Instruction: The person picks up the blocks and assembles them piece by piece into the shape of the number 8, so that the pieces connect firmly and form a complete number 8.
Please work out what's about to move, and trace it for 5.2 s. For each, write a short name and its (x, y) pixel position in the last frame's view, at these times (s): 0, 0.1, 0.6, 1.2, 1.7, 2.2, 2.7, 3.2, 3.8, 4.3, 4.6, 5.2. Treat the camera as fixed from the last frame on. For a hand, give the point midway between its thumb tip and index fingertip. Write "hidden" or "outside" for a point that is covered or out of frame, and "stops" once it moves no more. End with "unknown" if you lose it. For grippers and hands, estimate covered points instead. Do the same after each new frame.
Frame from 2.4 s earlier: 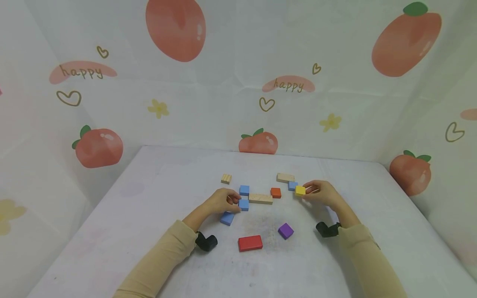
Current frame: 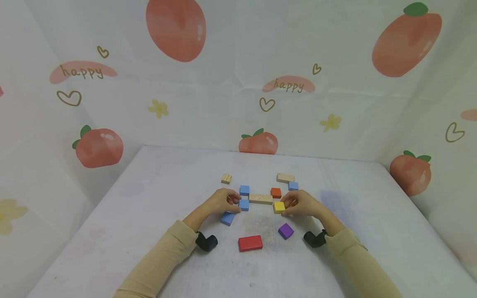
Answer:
right hand: (281, 210) (281, 210) (280, 211) (280, 211) (280, 211) (280, 211) (281, 210) (286, 210) (287, 225) (288, 232) stops

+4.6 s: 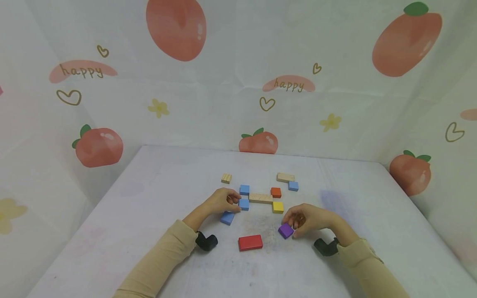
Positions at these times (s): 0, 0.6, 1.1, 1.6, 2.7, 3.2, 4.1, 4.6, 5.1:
purple square block: (285, 231) (285, 230) (283, 226) (281, 222) (278, 217) stops
left hand: (238, 206) (238, 206) (238, 206) (238, 206) (238, 206) (238, 206) (234, 203) (225, 210) (224, 216)
right hand: (288, 233) (287, 232) (286, 228) (285, 226) (282, 222) stops

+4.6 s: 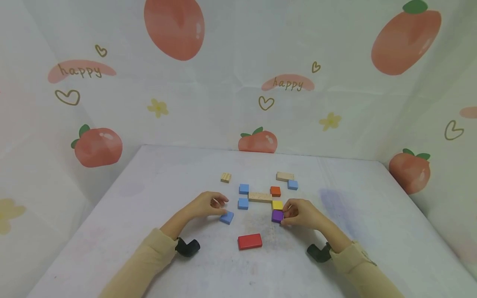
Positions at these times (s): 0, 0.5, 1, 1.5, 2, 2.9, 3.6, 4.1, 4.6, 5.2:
blue square block: (227, 217) (227, 217) (227, 217) (227, 217) (228, 216) (236, 215) (243, 215) stops
left hand: (224, 209) (223, 215) (221, 217) (221, 218) (221, 218) (230, 217) (238, 219) stops

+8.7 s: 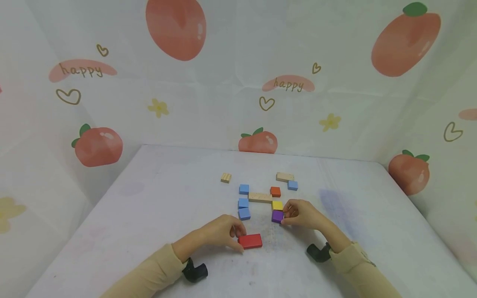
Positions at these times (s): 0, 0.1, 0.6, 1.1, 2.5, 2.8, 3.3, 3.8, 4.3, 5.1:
red rectangular block: (250, 241) (251, 241) (250, 241) (252, 238) (261, 223) stops
left hand: (242, 247) (242, 247) (242, 246) (244, 241) (254, 225) stops

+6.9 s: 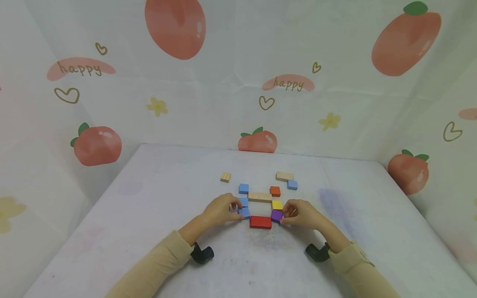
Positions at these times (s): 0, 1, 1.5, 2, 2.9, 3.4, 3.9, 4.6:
left hand: (240, 216) (240, 215) (236, 201) stops
right hand: (281, 220) (281, 220) (287, 206) (297, 188) (295, 187) (295, 187) (295, 187) (290, 184)

